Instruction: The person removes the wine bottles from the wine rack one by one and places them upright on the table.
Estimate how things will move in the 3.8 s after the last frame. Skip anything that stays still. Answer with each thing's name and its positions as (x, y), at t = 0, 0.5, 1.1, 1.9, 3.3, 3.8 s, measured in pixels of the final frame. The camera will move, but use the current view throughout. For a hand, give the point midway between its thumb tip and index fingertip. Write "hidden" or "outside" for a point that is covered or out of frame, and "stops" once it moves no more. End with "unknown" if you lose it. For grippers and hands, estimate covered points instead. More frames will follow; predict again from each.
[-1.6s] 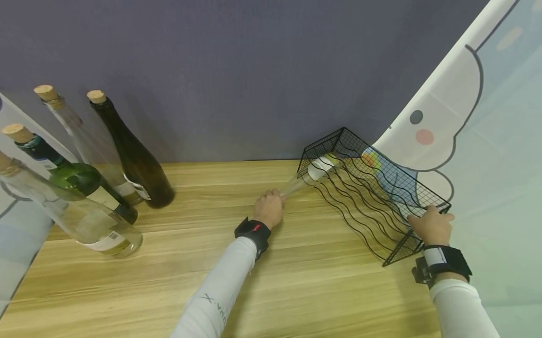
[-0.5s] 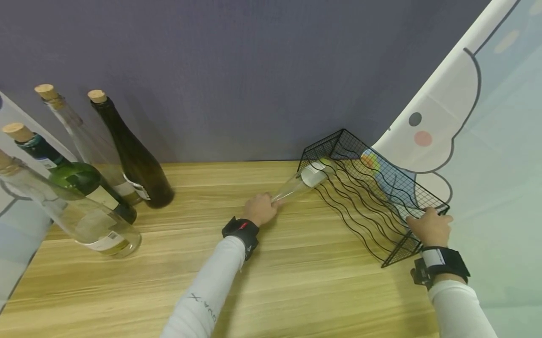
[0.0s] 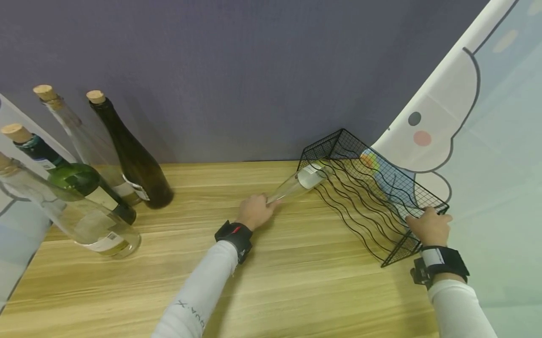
clear glass wine bottle with white and yellow label: (298, 183) (293, 185) (289, 187) (284, 190) (273, 197) (276, 192)
left hand: (272, 208) (266, 210) (261, 211) (254, 215) (234, 224) (233, 218)

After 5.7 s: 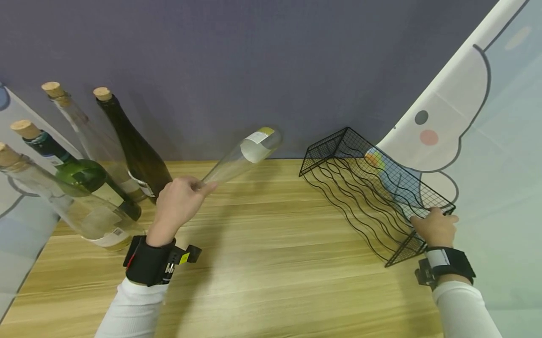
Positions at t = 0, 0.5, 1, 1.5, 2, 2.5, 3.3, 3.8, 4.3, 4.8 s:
clear glass wine bottle with white and yellow label: (239, 160) (235, 164) (232, 169) (232, 174) (231, 176) (231, 176) (230, 170) (227, 172) (234, 182) (242, 183)
left hand: (209, 190) (209, 191) (210, 196) (208, 202) (207, 202) (208, 197) (199, 181) (188, 172) (183, 176) (200, 180)

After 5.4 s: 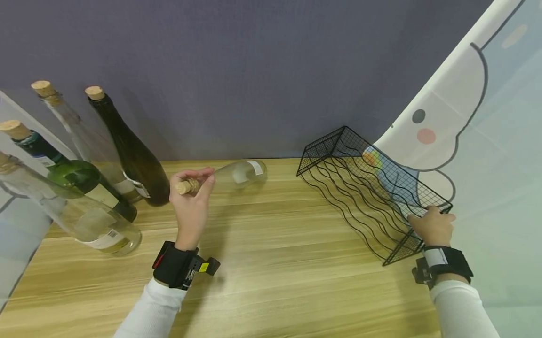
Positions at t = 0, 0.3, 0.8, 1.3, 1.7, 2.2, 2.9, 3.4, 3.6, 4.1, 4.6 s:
clear glass wine bottle with white and yellow label: (230, 175) (232, 176) (243, 179) (246, 181) (243, 179) (241, 184) (235, 186) (228, 190) (228, 192) (226, 198) (225, 200)
left hand: (200, 176) (214, 181) (236, 195) (256, 204) (251, 195) (249, 190) (243, 178) (233, 169) (232, 166) (227, 162) (230, 170)

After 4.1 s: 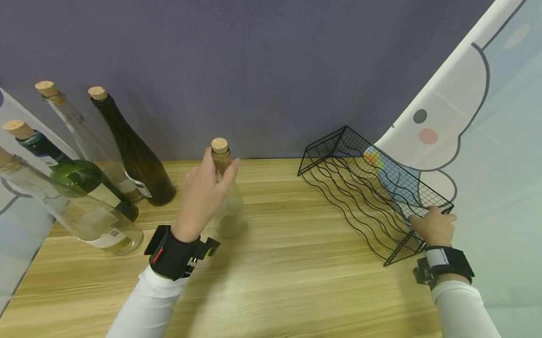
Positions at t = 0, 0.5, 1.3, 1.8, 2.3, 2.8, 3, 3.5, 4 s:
clear glass wine bottle with white and yellow label: (227, 197) (226, 200) (224, 199) (212, 197) (205, 195) (188, 193) (181, 192) (166, 191) (155, 191)
left hand: (228, 162) (231, 170) (226, 168) (212, 165) (201, 163) (181, 160) (171, 158) (154, 153) (139, 153)

